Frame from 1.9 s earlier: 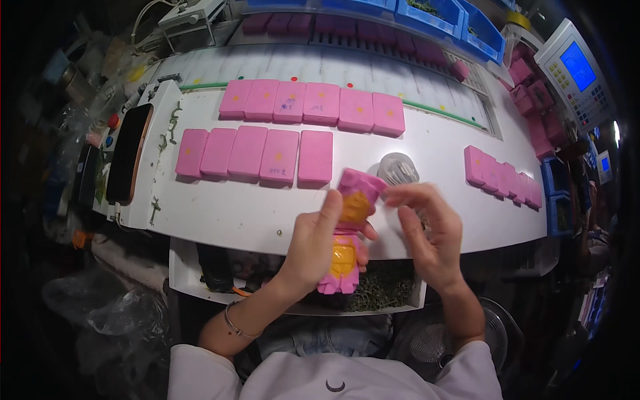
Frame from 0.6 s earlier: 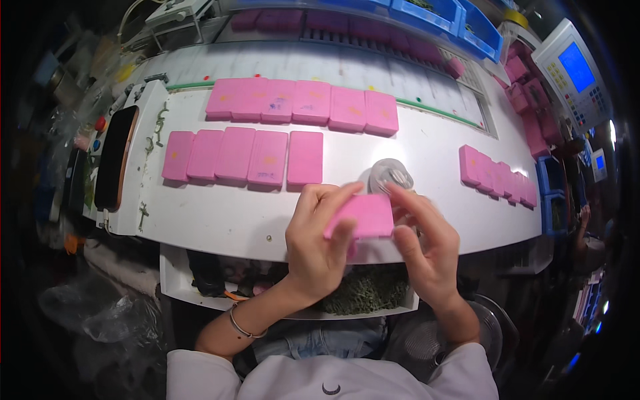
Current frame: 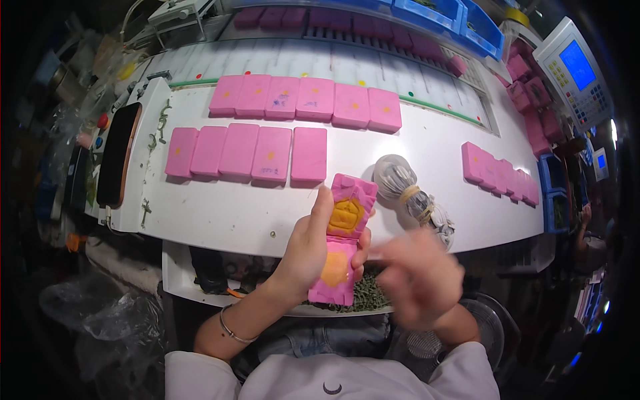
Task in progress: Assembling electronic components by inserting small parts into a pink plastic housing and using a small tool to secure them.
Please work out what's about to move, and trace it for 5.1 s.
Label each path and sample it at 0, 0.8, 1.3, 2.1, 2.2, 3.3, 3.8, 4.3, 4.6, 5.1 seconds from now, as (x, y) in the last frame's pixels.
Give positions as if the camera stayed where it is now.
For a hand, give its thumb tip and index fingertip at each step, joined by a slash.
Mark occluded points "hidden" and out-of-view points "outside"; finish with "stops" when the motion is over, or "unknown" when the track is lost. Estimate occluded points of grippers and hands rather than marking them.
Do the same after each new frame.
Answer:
pink rubber mold: (343, 238) (342, 217) (337, 210) (342, 236) (344, 220) (340, 230) (350, 248) (353, 246) (356, 232) (377, 241)
tied white cloth powder pouch: (408, 195) (393, 185) (375, 198) (370, 198) (391, 192) (406, 220) (377, 220) (377, 220) (419, 205) (419, 205)
left hand: (321, 187)/(368, 215) (311, 182)/(350, 185) (315, 173)/(352, 184) (332, 165)/(370, 193) (334, 168)/(364, 183) (308, 170)/(348, 162) (329, 175)/(357, 177) (336, 178)/(363, 177) (320, 179)/(363, 171) (339, 294)/(390, 206)
right hand: (377, 270)/(375, 244) (409, 221)/(400, 176) (394, 243)/(375, 195) (392, 239)/(369, 197) (398, 238)/(381, 196) (420, 233)/(421, 191) (414, 244)/(407, 184) (415, 254)/(394, 205) (402, 251)/(391, 220) (404, 258)/(446, 223)

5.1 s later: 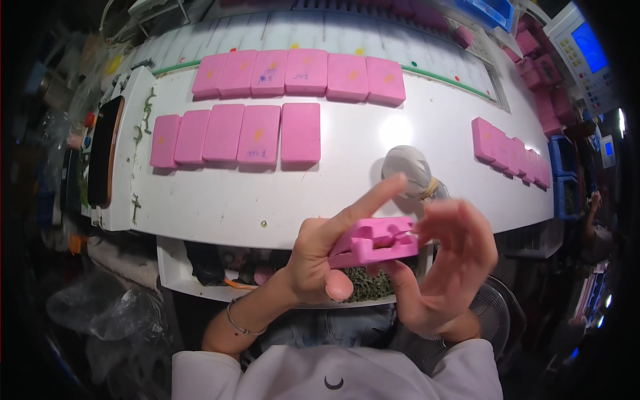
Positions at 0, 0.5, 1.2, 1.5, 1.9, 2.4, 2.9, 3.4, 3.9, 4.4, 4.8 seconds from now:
pink rubber mold: (374, 243) (377, 226) (382, 234) (385, 214) (362, 215) (320, 191) (207, 69) (169, 31) (184, 14) hidden hidden
left hand: (328, 306)/(393, 192) (365, 242)/(362, 212) (372, 234)/(374, 206) (364, 225)/(366, 193) (342, 216)/(342, 193) (268, 168)/(299, 173) (194, 72)/(221, 83) (178, 37)/(166, 39) outside (281, 4)/outside (304, 12)/outside
right hand: (409, 255)/(460, 218) (377, 240)/(384, 213) (378, 254)/(398, 224) (376, 236)/(401, 214) (354, 244)/(378, 221) (334, 202)/(340, 172) (337, 158)/(330, 122) (334, 169)/(327, 152) (328, 181)/(324, 150) (319, 185)/(316, 154) (315, 184)/(314, 149)

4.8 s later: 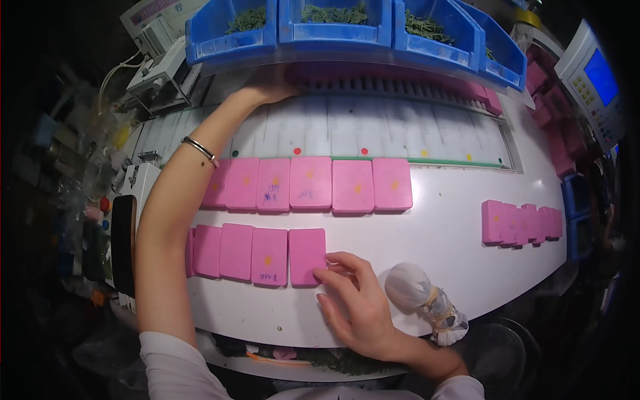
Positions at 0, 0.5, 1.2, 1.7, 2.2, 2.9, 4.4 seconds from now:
pink rubber mold: (392, 183) (392, 183) (392, 185) (420, 287) (358, 343) (347, 362) (345, 390)
pink rubber mold: hidden (317, 78) (364, 214) (372, 247) stops
green wax ring: hidden hidden hidden hidden (351, 303) (360, 344) (378, 381)
left hand: (306, 89)/(301, 61) (324, 81)/(324, 53) (355, 246)/(365, 178) (409, 293)/(399, 253) (310, 295)/(384, 294) (325, 322)/(376, 333) (376, 382)/(387, 377)
right hand: (323, 296)/(321, 270) (317, 300)/(318, 276) (393, 204)/(400, 156) (414, 312)/(451, 254) (353, 393)/(364, 394) (386, 337)/(388, 330) (404, 376)/(419, 397)

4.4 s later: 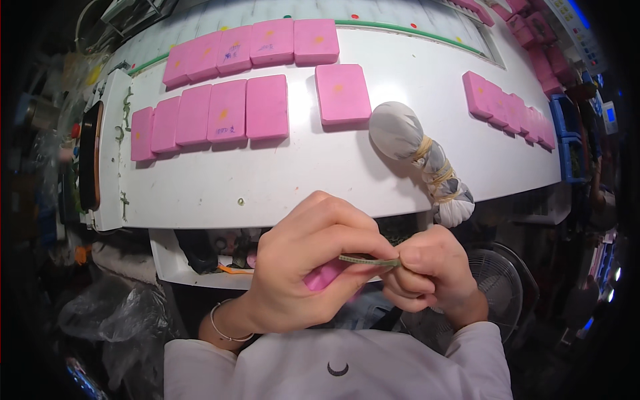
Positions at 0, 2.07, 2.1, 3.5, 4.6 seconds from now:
pink rubber mold: (325, 275) (251, 293) (251, 293) (269, 289) (218, 286)
green wax ring: (370, 261) (308, 247) (309, 247) (333, 255) (218, 251)
left hand: (368, 266)/(383, 249) (274, 270)/(269, 262) (275, 270)/(270, 263) (301, 266)/(294, 254) (223, 257)/(228, 241)
right hand: (406, 249)/(432, 291) (346, 237)/(344, 229) (347, 237)/(344, 230) (358, 250)/(350, 237) (282, 271)/(274, 257)

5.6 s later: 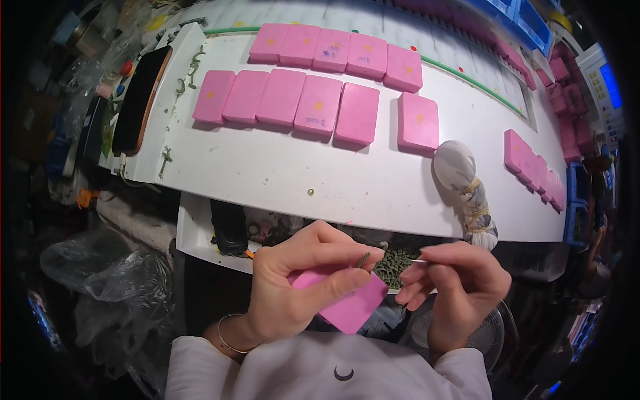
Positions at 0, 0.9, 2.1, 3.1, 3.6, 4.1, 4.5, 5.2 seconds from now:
pink rubber mold: (343, 298) (348, 287) (347, 288) (345, 284) (343, 293) (344, 295) (345, 293) (282, 252)
green wax ring: (362, 261) (375, 269) (374, 267) (368, 260) (370, 278) (371, 284) (371, 279) (291, 238)
small metal needle tool: (420, 261) (395, 274) (384, 263) (381, 255) (382, 258) (380, 261) (386, 251) (345, 243)
left hand: (362, 279)/(374, 249) (375, 284)/(377, 258) (375, 285)/(378, 262) (368, 277)/(371, 256) (358, 268)/(371, 253) (360, 272)/(376, 258) (356, 270)/(375, 253) (280, 219)/(289, 207)
right hand: (421, 268)/(412, 252) (382, 281)/(406, 268) (380, 273)/(400, 260) (380, 264)/(392, 250) (386, 264)/(398, 249) (381, 271)/(393, 257) (386, 260)/(399, 250) (359, 249)/(360, 243)

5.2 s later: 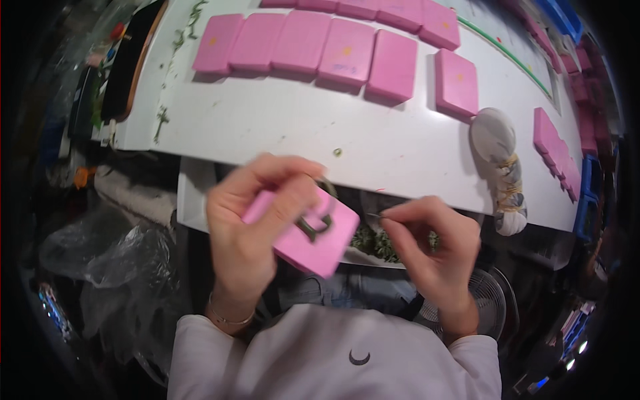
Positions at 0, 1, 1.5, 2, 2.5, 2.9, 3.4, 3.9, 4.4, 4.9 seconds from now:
tied white cloth powder pouch: (502, 165) (502, 165) (502, 165) (502, 165) (502, 165) (502, 165) (502, 165) (502, 165) (492, 136) (465, 134)
pink rubber mold: (305, 228) (382, 207) (410, 169) (437, 170) (307, 148) (338, 143) (355, 125) (328, 143) (425, 145) (446, 146)
pink rubber mold: (456, 83) (456, 83) (456, 83) (456, 83) (451, 84) outside outside hidden hidden hidden
green wax ring: (316, 210) (408, 184) hidden hidden hidden hidden hidden hidden hidden hidden
left hand: (302, 187)/(314, 172) (401, 148)/(399, 148) (350, 75)/(406, 105) (433, 109)/(450, 151) (243, 106)/(336, 114) (308, 134)/(330, 103) (352, 151)/(338, 107) (285, 100)/(347, 103) (407, 77)/(445, 123) (414, 78)/(448, 116)
right hand: (391, 222)/(394, 216) (413, 209)/(423, 199) unknown

